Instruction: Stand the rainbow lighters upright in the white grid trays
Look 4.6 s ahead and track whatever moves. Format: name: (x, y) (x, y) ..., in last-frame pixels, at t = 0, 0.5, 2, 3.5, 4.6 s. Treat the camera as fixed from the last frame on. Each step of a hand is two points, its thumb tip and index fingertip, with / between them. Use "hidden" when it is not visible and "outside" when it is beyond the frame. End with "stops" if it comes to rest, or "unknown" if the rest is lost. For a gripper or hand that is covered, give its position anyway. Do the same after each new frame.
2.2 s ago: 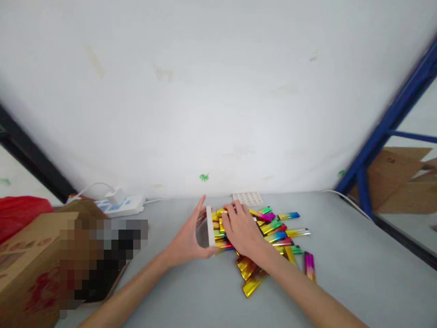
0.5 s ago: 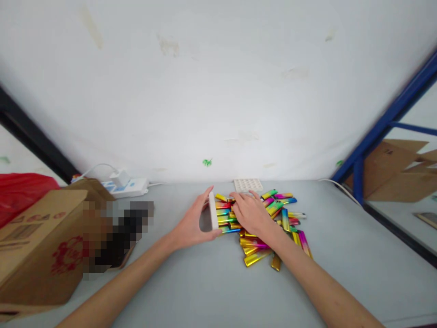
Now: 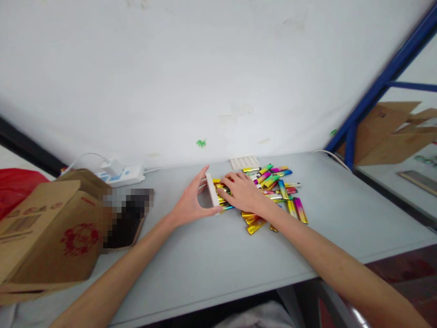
white grid tray: (212, 190) (210, 194) (207, 192) (197, 178) (203, 170)
left hand: (222, 208)/(210, 166) (220, 211)/(211, 170) (214, 208)/(213, 178) (187, 188)/(191, 178) (233, 173)/(234, 168)
right hand: (219, 189)/(220, 184) (219, 194)/(215, 185) (213, 206)/(211, 197) (234, 173)/(233, 172) (237, 176)/(236, 174)

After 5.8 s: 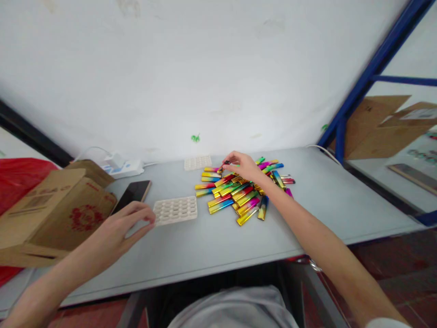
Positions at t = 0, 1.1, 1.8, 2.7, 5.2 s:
white grid tray: (175, 210) (197, 204) (199, 201) (192, 203) (199, 200)
red and gold lighter: (225, 166) (225, 170) (217, 179) (180, 195) (176, 194)
left hand: (154, 223)/(155, 224) (189, 217)/(188, 196) (194, 214)/(192, 193) (187, 215)/(185, 196) (186, 215)/(184, 194)
right hand: (223, 167)/(227, 163) (217, 163)/(228, 174) (212, 173)/(223, 181) (187, 191)/(188, 191) (202, 173)/(212, 180)

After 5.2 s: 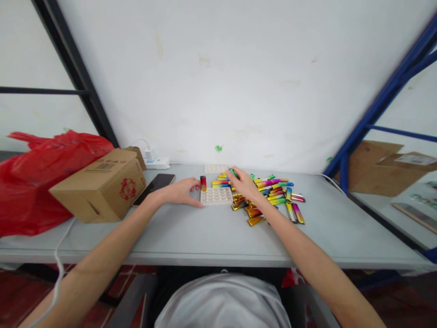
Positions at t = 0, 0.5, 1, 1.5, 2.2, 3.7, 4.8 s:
green and gold lighter: (233, 173) (230, 179) (227, 178) (210, 186) (204, 186) stops
magenta and gold lighter: hidden hidden hidden hidden hidden (263, 202) (225, 180)
right hand: (226, 172)/(231, 180) (223, 177)/(230, 187) (221, 178)/(223, 184) (207, 184)/(215, 193) (205, 190)/(211, 192) (260, 210)/(264, 209) (228, 180)/(226, 178)

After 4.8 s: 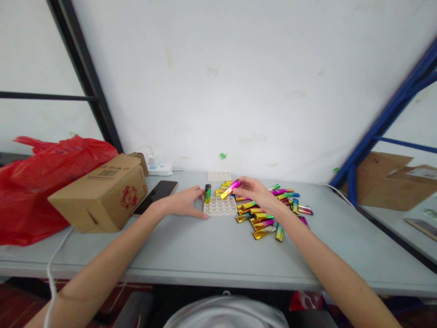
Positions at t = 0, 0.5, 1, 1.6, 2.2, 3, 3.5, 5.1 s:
white grid tray: (221, 206) (220, 207) (221, 206) (221, 206) (220, 206) (215, 210) (213, 210) (220, 207)
magenta and gold lighter: (230, 190) (233, 188) (236, 192) (238, 193) (236, 196) (213, 202) (207, 200) (208, 198)
right hand: (233, 190)/(231, 187) (234, 180)/(233, 184) (227, 190)/(235, 201) (230, 190)/(238, 202) (229, 193)/(238, 204) (210, 200)/(213, 206) (207, 202)/(212, 201) (233, 187)/(232, 190)

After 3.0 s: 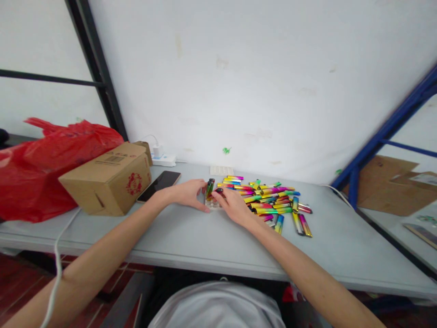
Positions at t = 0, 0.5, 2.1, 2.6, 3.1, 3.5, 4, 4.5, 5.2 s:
white grid tray: (216, 202) (214, 202) (221, 200) (222, 200) (224, 198) (222, 198) (218, 201) (218, 201) (223, 198)
red and gold lighter: hidden hidden (236, 187) (239, 180) (237, 183) (237, 186) (222, 196) (214, 195) (211, 193)
right hand: (212, 193)/(214, 198) (209, 194)/(213, 194) (235, 181)/(234, 184) (234, 179)/(235, 186) unknown

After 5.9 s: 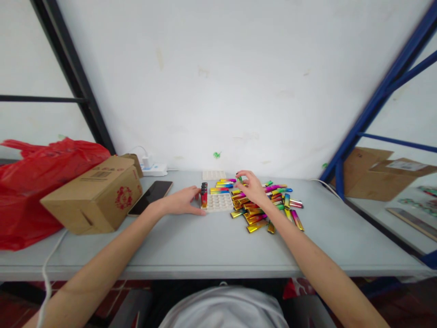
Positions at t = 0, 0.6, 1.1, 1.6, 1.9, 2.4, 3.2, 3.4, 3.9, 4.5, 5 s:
green and gold lighter: (240, 180) (237, 181) (239, 185) (234, 185) (217, 199) (207, 202) stops
silver and gold lighter: hidden hidden hidden hidden hidden hidden (246, 187) (245, 186) (248, 176) stops
right hand: (237, 183)/(236, 177) (232, 180)/(235, 181) (232, 182)/(237, 192) (228, 183)/(231, 192) (213, 191)/(224, 200) (203, 205)/(212, 207) (252, 186)/(251, 185) (248, 186)/(251, 185) (251, 168)/(244, 176) (244, 173)/(243, 178) (237, 177)/(238, 178)

